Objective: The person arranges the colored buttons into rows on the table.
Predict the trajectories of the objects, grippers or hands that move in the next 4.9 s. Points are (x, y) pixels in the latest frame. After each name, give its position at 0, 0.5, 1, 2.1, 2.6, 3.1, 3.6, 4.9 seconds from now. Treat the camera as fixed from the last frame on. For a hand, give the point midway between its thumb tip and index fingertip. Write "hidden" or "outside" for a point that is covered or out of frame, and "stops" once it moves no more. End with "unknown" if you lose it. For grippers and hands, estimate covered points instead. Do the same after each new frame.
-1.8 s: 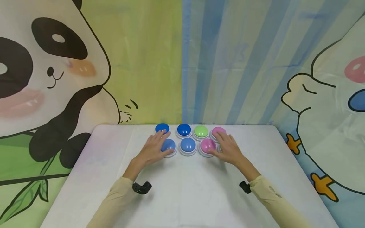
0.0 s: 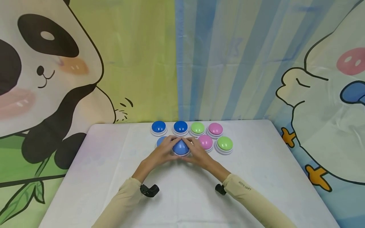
light blue button: (181, 148) (169, 155) (163, 162) (161, 171) stops
left hand: (180, 148) (168, 156) (161, 163) (161, 171) stops
right hand: (180, 149) (168, 156) (162, 163) (161, 173) (161, 173) (161, 173) stops

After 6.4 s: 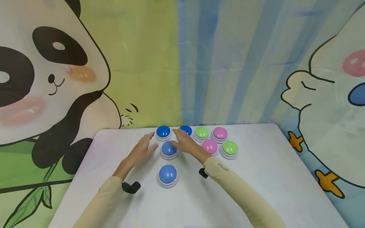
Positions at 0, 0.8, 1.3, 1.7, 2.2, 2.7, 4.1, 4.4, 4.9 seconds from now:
dark blue button: (163, 132) (162, 132) (160, 131) (172, 127) (183, 128) (188, 144) (200, 170) (199, 172) (199, 173)
left hand: (154, 140) (162, 134) (160, 132) (171, 127) (181, 128) (185, 145) (198, 171) stops
right hand: (170, 137) (163, 133) (161, 132) (172, 128) (183, 129) (188, 146) (200, 172) stops

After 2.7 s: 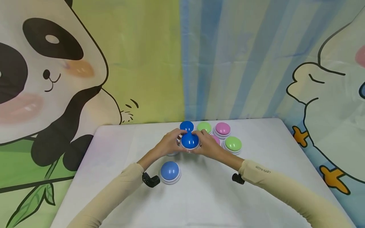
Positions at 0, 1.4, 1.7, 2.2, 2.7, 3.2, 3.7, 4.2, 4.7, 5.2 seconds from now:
dark blue button: (190, 141) (202, 167) (201, 169) (201, 170) stops
left hand: (187, 142) (200, 168) (200, 171) (200, 170) (200, 170) (200, 170) (200, 170) (200, 170) (199, 172) (199, 134)
right hand: (190, 143) (202, 170) (200, 171) (200, 171) (200, 171) (201, 172) (201, 172) (200, 172) (204, 172) (205, 141)

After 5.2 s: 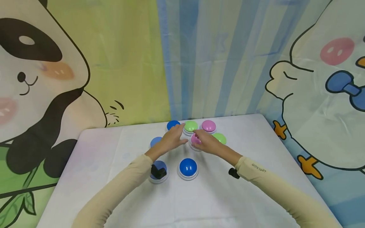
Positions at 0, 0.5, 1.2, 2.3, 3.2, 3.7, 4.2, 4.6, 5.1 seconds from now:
green button: (190, 127) (190, 126) (191, 121) (203, 120) (216, 142) (221, 159) (222, 166) stops
left hand: (185, 133) (188, 129) (189, 123) (202, 122) (215, 144) (219, 162) (219, 170) stops
right hand: (191, 139) (190, 128) (189, 124) (204, 123) (217, 145) (221, 162) (221, 170) stops

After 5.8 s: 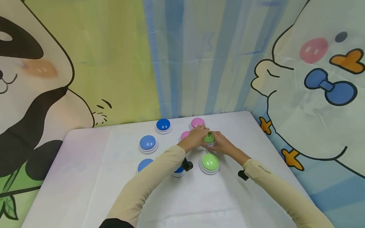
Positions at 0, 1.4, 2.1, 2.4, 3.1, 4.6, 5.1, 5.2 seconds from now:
green button: (209, 138) (226, 139) (240, 151) (240, 155) stops
pink button: (188, 139) (188, 139) (188, 139) (188, 139) (188, 139) (192, 137) (180, 138) (180, 138)
left hand: (207, 140) (223, 142) (237, 154) (237, 158) (233, 156) (192, 138) (181, 138) (180, 138)
right hand: (208, 140) (225, 142) (238, 154) (239, 157) (237, 158) (191, 139) (181, 139) (180, 139)

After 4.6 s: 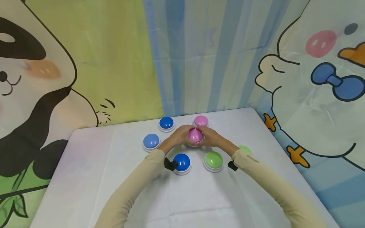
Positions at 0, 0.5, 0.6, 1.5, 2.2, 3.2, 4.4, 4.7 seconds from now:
pink button: (196, 136) (184, 136) (183, 136) (183, 168) (151, 181) (153, 198) stops
left hand: (196, 136) (184, 137) (184, 137) (185, 171) (152, 183) (154, 199) (145, 141) (151, 142)
right hand: (194, 137) (184, 137) (183, 137) (182, 172) (150, 183) (152, 199) (154, 139) (150, 142)

